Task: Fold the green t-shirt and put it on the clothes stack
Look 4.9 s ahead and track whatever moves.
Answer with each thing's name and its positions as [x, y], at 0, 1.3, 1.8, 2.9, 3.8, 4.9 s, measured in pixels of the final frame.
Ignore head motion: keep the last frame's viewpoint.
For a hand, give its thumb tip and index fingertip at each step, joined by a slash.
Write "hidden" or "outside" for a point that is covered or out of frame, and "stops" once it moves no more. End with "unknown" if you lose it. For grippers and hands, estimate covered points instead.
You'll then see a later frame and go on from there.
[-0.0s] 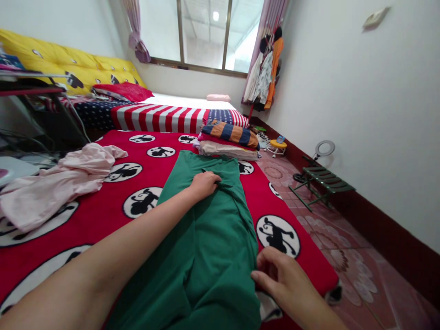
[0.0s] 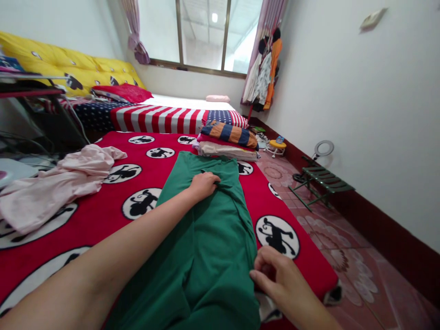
green t-shirt: [206, 243] [205, 212] [205, 208] [207, 210] [195, 223] [201, 177]
left hand: [216, 186]/[221, 181] [198, 181]/[207, 179] [199, 183]/[208, 181] [206, 181]/[204, 171] [180, 206]/[187, 192] [181, 172]/[178, 169]
right hand: [252, 270]/[259, 274] [223, 165]/[220, 164] [216, 171]/[210, 167] [225, 161]/[223, 161] [236, 216]/[220, 214] [219, 181]/[223, 180]

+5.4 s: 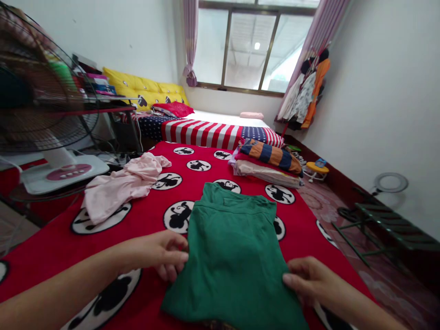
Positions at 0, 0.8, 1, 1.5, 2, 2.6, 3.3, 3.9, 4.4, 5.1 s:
green t-shirt: [235, 255] [237, 253] [235, 249] [231, 246] [233, 247] [236, 234] [233, 237] [235, 237] [233, 239] [232, 235]
left hand: [192, 258]/[189, 260] [248, 226]/[253, 197] [255, 226]/[255, 218] [209, 191]/[197, 197] [216, 200]/[213, 202] [222, 180]/[215, 177] [206, 202]/[206, 193] [189, 268]/[197, 254] [238, 211]/[237, 195] [214, 190]/[204, 174]
right hand: [280, 278]/[287, 289] [260, 220]/[259, 219] [255, 230]/[255, 222] [264, 219]/[267, 205] [262, 221]/[261, 208] [262, 204]/[264, 193] [266, 212]/[266, 202] [270, 231]/[269, 226] [242, 216]/[248, 199] [263, 205]/[274, 194]

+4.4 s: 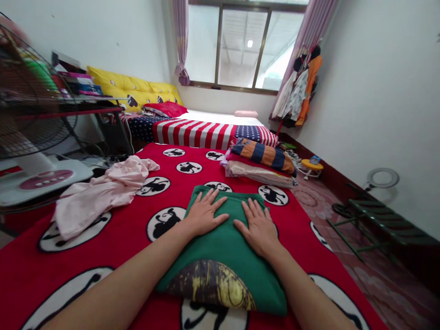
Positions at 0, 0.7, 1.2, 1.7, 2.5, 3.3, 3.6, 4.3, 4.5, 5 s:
green t-shirt: [223, 247] [224, 245] [241, 162] [236, 211] [237, 212] [232, 236] [237, 236] stops
left hand: [229, 216]/[228, 199] [204, 195]/[194, 178] [189, 154]/[171, 125] [202, 203]/[210, 199] [222, 217]/[228, 205] [208, 207]/[208, 205] [234, 220]/[236, 201] [234, 224]/[237, 205] [235, 225]/[237, 205] [235, 223]/[232, 196]
right hand: [233, 221]/[240, 203] [256, 209]/[267, 197] [285, 166]/[300, 155] [286, 209]/[283, 206] [264, 217]/[268, 206] [274, 229]/[270, 223] [271, 211]/[269, 208] [262, 196]/[261, 196] [264, 197]/[263, 189] [251, 202]/[252, 190]

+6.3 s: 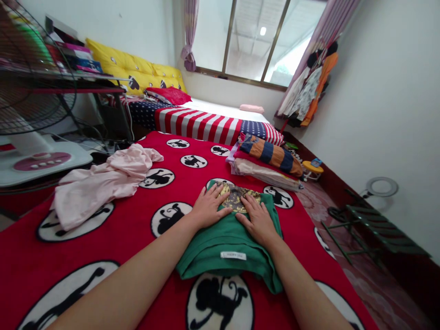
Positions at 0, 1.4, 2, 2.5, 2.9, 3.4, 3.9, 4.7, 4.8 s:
green t-shirt: [232, 235] [262, 118] [267, 155] stops
pink t-shirt: [107, 179] [107, 179] [107, 179] [107, 179] [107, 179] [109, 179] [228, 201] [226, 198] [226, 193]
left hand: [231, 209]/[230, 193] [207, 185]/[210, 181] [211, 187]/[214, 183] [210, 191]/[216, 188] [189, 180]/[194, 177] [132, 176]/[123, 166] [197, 167]/[194, 164] [184, 157]/[178, 151] [178, 153]/[173, 150]
right hand: [237, 214]/[240, 199] [284, 84]/[282, 83] [262, 172]/[260, 166] [216, 215]/[214, 213] [216, 219]/[213, 217] [217, 222]/[212, 221] [245, 201]/[248, 194] [269, 192]/[273, 191] [279, 189]/[284, 188]

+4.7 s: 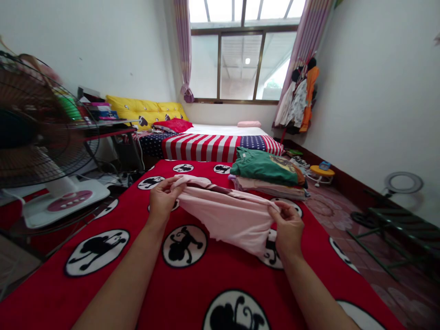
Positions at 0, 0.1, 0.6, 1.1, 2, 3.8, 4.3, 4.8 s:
pink t-shirt: [227, 215] [226, 211] [221, 226] [222, 229] [213, 226] [214, 220] [213, 220] [239, 214]
left hand: [187, 183]/[182, 177] [181, 180]/[177, 178] [164, 172]/[164, 174] [210, 229]/[220, 208] [182, 186]/[179, 182] [165, 191]/[164, 187] [197, 208]/[198, 190] [169, 187]/[163, 184]
right hand: [270, 205]/[274, 203] [278, 201]/[283, 199] [274, 202]/[283, 189] [249, 262]/[240, 244] [275, 201]/[278, 196] [251, 219]/[250, 206] [248, 213]/[245, 217] [296, 196]/[300, 189]

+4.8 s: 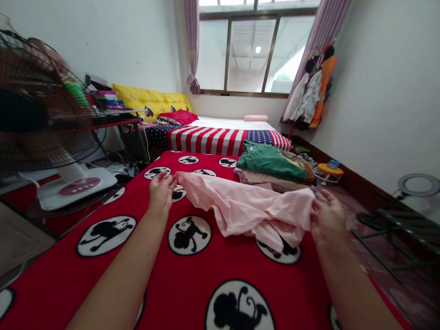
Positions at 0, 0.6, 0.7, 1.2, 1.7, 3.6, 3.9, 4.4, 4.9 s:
pink t-shirt: [247, 207] [240, 209] [242, 209] [214, 197] [217, 206] [223, 209] [228, 207] [232, 244] [239, 221]
left hand: [176, 177]/[169, 173] [225, 208]/[226, 199] [236, 219]/[238, 199] [165, 165]/[165, 158] [220, 228]/[225, 211] [187, 179]/[181, 170] [198, 231]/[208, 208] [199, 202]/[207, 198] [206, 203]/[203, 197]
right hand: [307, 192]/[311, 185] [259, 216]/[256, 217] [256, 213]/[252, 212] [263, 218]/[260, 206] [257, 225]/[254, 216] [279, 205]/[280, 193] [259, 240]/[250, 227] [284, 211]/[285, 220] [266, 215]/[266, 204]

